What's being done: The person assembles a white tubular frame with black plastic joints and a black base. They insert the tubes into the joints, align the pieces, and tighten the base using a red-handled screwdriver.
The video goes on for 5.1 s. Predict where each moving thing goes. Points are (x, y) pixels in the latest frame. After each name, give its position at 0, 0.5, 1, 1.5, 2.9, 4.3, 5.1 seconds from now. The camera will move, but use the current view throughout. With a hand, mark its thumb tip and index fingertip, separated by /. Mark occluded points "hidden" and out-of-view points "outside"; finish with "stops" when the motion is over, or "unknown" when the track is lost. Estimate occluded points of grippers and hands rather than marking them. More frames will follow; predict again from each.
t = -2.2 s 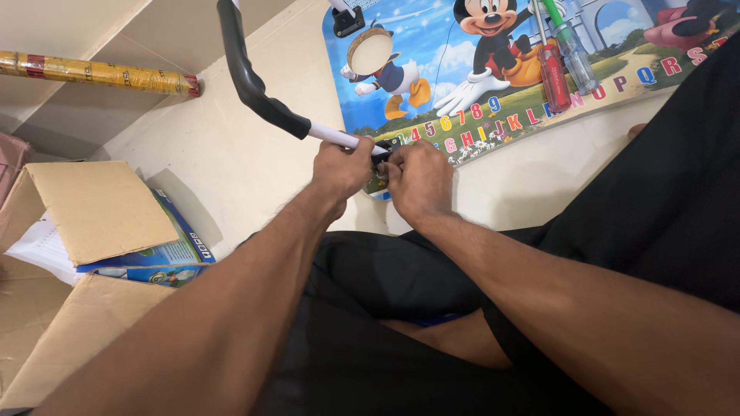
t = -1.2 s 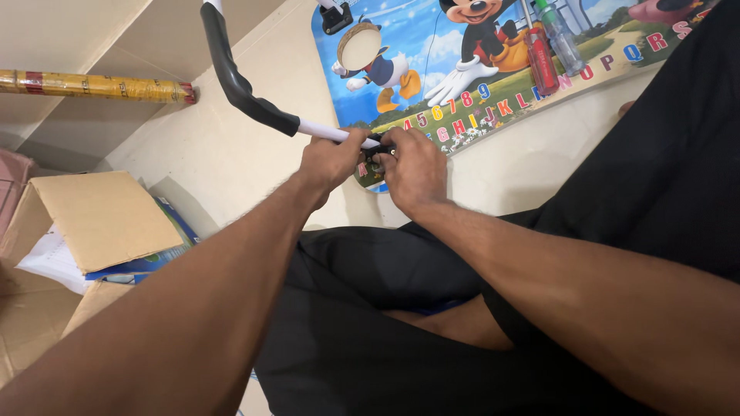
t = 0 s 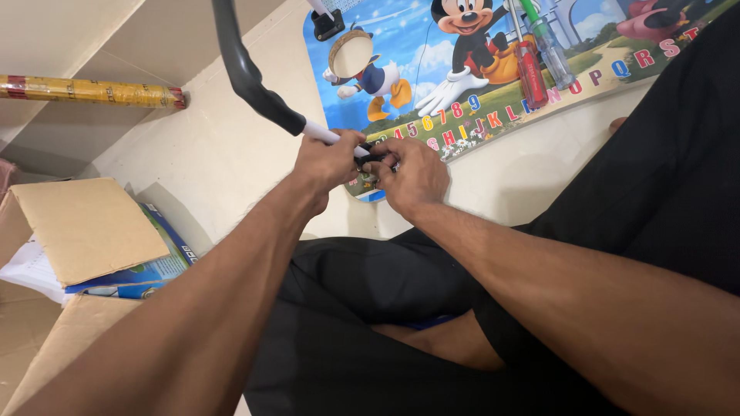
white tubular leg frame with black joints and base: (245, 81) (244, 81) (247, 86) (247, 83) (245, 84) (239, 98) (241, 97)
left hand: (354, 138)/(360, 143) (365, 174)/(360, 144) (367, 169)/(367, 144) (367, 168)/(366, 144) (373, 168)/(368, 143) (365, 173)/(371, 152) (368, 157)/(376, 148)
right hand: (375, 167)/(376, 151) (370, 173)/(381, 166) (372, 162)/(380, 166) (372, 166)/(380, 168) (376, 158)/(375, 172) (381, 164)/(382, 173) (380, 160)/(385, 169)

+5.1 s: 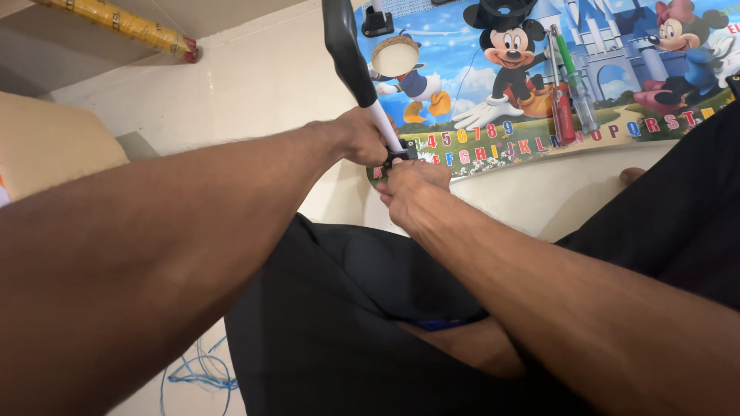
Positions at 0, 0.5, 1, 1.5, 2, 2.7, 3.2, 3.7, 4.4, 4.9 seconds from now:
white tubular leg frame with black joints and base: (341, 44) (336, 37) (332, 42) (325, 27) outside stops
red-handled screwdriver: (560, 91) (560, 91) (560, 91) (560, 91) (566, 82) (574, 70) (536, 82) (455, 136) (391, 221) (392, 219)
left hand: (381, 153)/(388, 148) (381, 150)/(386, 143) (384, 165)/(389, 142) (390, 164)/(391, 139) (475, 94)/(477, 104) (530, 39)/(561, 78) (529, 67)/(523, 76) (458, 126)/(450, 113) (395, 187)/(381, 175) (390, 185)/(377, 180)
right hand: (398, 157)/(401, 167) (398, 161)/(398, 163) (398, 159)/(396, 166) (398, 154)/(394, 161) (503, 77)/(503, 80) (570, 84)/(577, 75) (538, 105)/(545, 81) (456, 152)/(466, 126) (393, 222)/(396, 205) (393, 220)/(400, 208)

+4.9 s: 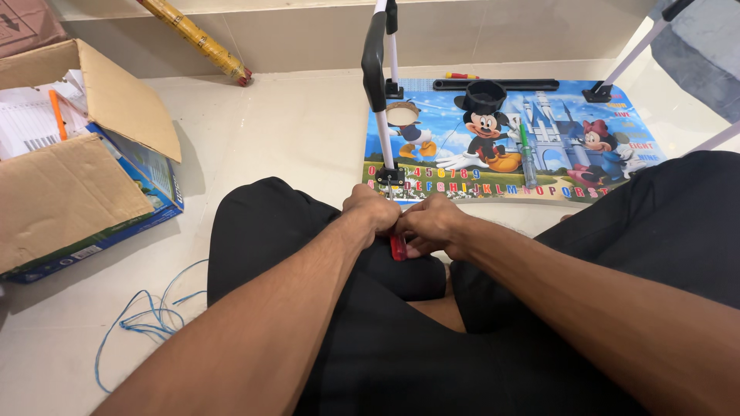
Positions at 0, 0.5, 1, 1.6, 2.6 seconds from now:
red-handled screwdriver: (394, 226) (391, 223) (393, 221) (390, 218) (392, 211)
right hand: (394, 230)/(397, 230) (393, 225)/(395, 222) (389, 222)/(395, 220) (396, 212)/(395, 212) (391, 219)/(394, 223)

